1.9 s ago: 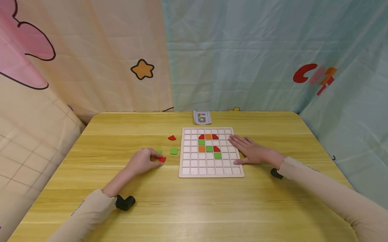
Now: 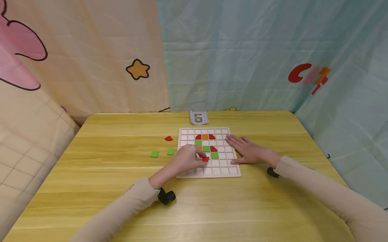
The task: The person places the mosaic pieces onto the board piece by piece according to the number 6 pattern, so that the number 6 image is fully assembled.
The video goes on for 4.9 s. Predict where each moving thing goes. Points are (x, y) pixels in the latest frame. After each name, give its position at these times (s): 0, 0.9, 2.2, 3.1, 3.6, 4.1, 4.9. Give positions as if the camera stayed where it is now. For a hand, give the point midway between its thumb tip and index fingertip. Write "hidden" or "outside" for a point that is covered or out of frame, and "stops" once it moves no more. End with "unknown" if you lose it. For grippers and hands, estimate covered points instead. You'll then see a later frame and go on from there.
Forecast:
red quarter-circle tile: (206, 159) (216, 161) stops
left hand: (205, 162) (217, 163) (215, 162) (183, 153) (164, 155) (155, 155) (153, 155)

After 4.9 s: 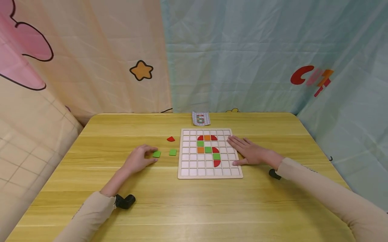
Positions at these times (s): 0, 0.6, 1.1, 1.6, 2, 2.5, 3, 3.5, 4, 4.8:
green square tile: (156, 154) (157, 155) (156, 156) (159, 155) (168, 154) (183, 156) (196, 158) (207, 161) (210, 163) (209, 163)
left hand: (155, 155) (155, 157) (155, 158) (157, 157) (167, 157) (183, 159) (196, 161) (207, 163) (209, 164) (210, 165)

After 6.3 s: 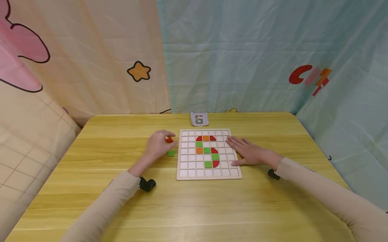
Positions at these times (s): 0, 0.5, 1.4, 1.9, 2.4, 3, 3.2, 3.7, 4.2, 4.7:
red quarter-circle tile: (169, 140) (169, 140) (169, 140) (169, 140) (170, 141) (170, 142) (171, 143) (176, 148) (186, 155) (196, 160)
left hand: (174, 140) (169, 139) (170, 141) (168, 142) (169, 142) (170, 144) (170, 145) (175, 150) (186, 158) (196, 163)

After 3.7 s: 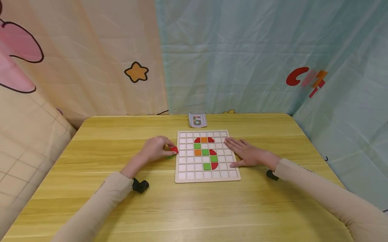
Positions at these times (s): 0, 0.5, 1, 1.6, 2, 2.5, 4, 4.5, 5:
red quarter-circle tile: (175, 150) (185, 157) (195, 162) (199, 165) stops
left hand: (174, 152) (185, 160) (195, 165) (198, 167) (198, 168) (197, 165) (169, 156) stops

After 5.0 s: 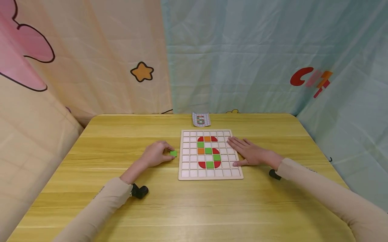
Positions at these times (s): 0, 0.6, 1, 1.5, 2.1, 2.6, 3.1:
green square tile: (173, 153) (174, 153) (178, 150) (189, 152) (198, 155) (201, 157) (202, 157)
left hand: (173, 155) (173, 154) (177, 152) (189, 154) (198, 157) (201, 158) (201, 158)

